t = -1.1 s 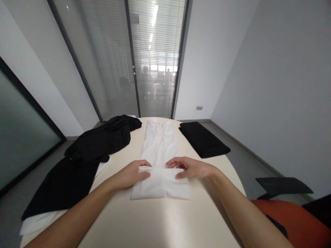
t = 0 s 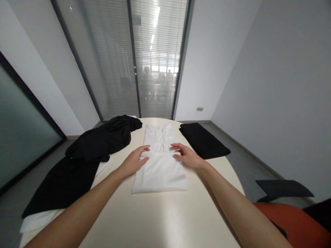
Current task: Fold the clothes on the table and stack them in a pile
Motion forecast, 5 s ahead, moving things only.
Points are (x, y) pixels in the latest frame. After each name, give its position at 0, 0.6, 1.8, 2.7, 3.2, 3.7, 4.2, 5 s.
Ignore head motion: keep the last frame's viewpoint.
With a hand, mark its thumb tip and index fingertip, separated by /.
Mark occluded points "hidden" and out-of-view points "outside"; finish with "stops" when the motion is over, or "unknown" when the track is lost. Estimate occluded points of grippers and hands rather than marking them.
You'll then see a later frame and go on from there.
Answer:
white T-shirt: (160, 160) (161, 187) (161, 188) (162, 189) (161, 177) (161, 171) (160, 166) (159, 164)
left hand: (148, 157)/(150, 147) (145, 179)/(153, 170) (143, 165)/(146, 155) (145, 163)/(146, 155) (144, 141)/(145, 133) (145, 142)/(145, 134) (144, 143)/(143, 133) (146, 151)/(146, 144)
right hand: (173, 156)/(170, 146) (178, 181)/(169, 170) (178, 170)/(174, 158) (176, 162)/(175, 157) (179, 142)/(176, 136) (172, 141)/(172, 135) (172, 140)/(172, 133) (169, 149)/(170, 144)

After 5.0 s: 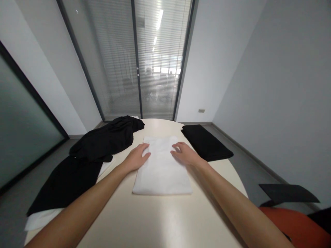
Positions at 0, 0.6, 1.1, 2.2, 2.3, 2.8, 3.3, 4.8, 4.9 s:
white T-shirt: (161, 165) (162, 156) (162, 156) (162, 158) (162, 158) (163, 157) (163, 162) (165, 175) (166, 175)
left hand: (149, 152)/(149, 145) (143, 150)/(141, 146) (142, 172)/(145, 159) (144, 170)/(145, 166) (144, 165)/(146, 162) (149, 167)/(152, 155) (148, 170)/(152, 162) (149, 145)/(147, 138) (150, 144)/(148, 139)
right hand: (172, 151)/(172, 146) (174, 148)/(177, 143) (179, 165)/(179, 155) (185, 176)/(181, 172) (184, 175)/(182, 171) (178, 163)/(177, 161) (180, 166)/(180, 163) (172, 142)/(176, 145) (173, 143)/(175, 143)

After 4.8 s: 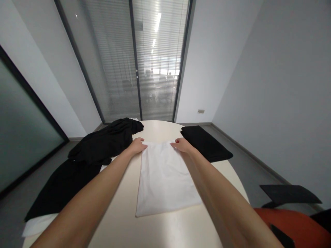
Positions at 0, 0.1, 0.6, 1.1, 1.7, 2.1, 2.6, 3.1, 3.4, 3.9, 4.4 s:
white T-shirt: (164, 178) (165, 178) (162, 164) (161, 168) (161, 173) (160, 172) (158, 172) (158, 171) (160, 171) (165, 180) (171, 193)
left hand: (148, 147)/(145, 141) (149, 146)/(146, 141) (149, 134)/(145, 129) (146, 157)/(148, 148) (142, 184)/(146, 180) (143, 189)/(149, 185) (147, 179)/(153, 160) (146, 178)/(150, 161) (143, 165)/(141, 153) (146, 163)/(145, 149) (154, 169)/(150, 157)
right hand: (171, 144)/(175, 146) (172, 145)/(174, 144) (173, 135)/(173, 130) (180, 157)/(174, 150) (185, 183)/(182, 176) (181, 193)/(180, 180) (164, 170)/(159, 156) (163, 172)/(160, 158) (174, 153)/(172, 156) (174, 161)/(178, 165) (172, 170)/(173, 174)

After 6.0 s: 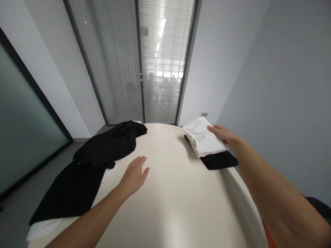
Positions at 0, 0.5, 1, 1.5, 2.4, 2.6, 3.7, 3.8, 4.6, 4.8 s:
white T-shirt: (204, 137) (205, 143) (207, 142) (209, 144) stops
left hand: (147, 167)/(147, 159) (147, 168)/(147, 159) (147, 168)/(147, 159) (147, 168)/(147, 159) (147, 169)/(146, 159) (147, 168)/(147, 159) (147, 168)/(147, 159) (147, 168)/(147, 159) (139, 157)/(137, 152) (139, 155)/(138, 149)
right hand: (206, 128)/(206, 129) (212, 136)/(214, 139) (215, 139)/(218, 141) (199, 149)/(203, 141) (190, 148)/(191, 139) (189, 145)/(193, 136) (189, 137)/(192, 130) (188, 138)/(191, 130) (174, 151)/(178, 147) (174, 152)/(177, 147)

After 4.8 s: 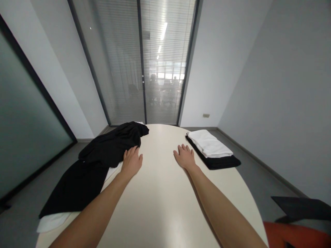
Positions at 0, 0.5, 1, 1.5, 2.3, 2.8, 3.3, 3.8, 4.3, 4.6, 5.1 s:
black T-shirt with grey print: (110, 148) (118, 149) (118, 150) (121, 147) (135, 152) (142, 154) (142, 157) (150, 181) (154, 172) (155, 174) (153, 176)
left hand: (141, 154)/(140, 148) (157, 168)/(163, 161) (153, 166)/(157, 153) (149, 159)/(152, 156) unknown
right hand: (175, 151)/(178, 147) (164, 162)/(161, 151) (160, 166)/(159, 167) (162, 165)/(157, 156) (161, 165)/(161, 159) (174, 148)/(174, 147) (175, 161)/(171, 155) (182, 148)/(179, 148) (184, 139)/(184, 142) (186, 142)/(188, 145) (187, 138)/(187, 134)

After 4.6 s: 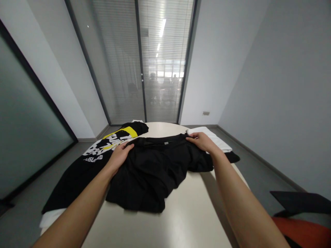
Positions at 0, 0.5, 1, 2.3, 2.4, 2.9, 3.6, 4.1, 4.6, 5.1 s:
black T-shirt with grey print: (155, 170) (154, 172) (150, 172) (148, 163) (149, 162) (145, 156) (150, 151) (148, 153) (151, 150) (158, 157)
left hand: (135, 143)/(137, 143) (143, 163)/(143, 159) (134, 147)/(129, 141) (149, 162)/(144, 148) (147, 163)/(148, 153) (121, 146)/(123, 140) (142, 153)/(141, 157) (135, 150)/(135, 148) (144, 156)/(144, 154) (131, 146)/(131, 143)
right hand: (186, 138)/(188, 142) (187, 134)/(187, 131) (186, 152)/(183, 142) (179, 150)/(181, 136) (180, 147)/(181, 136) (191, 134)/(192, 129) (177, 147)/(176, 146) (171, 149)/(170, 142) (172, 144)/(169, 143) (178, 142)/(177, 140)

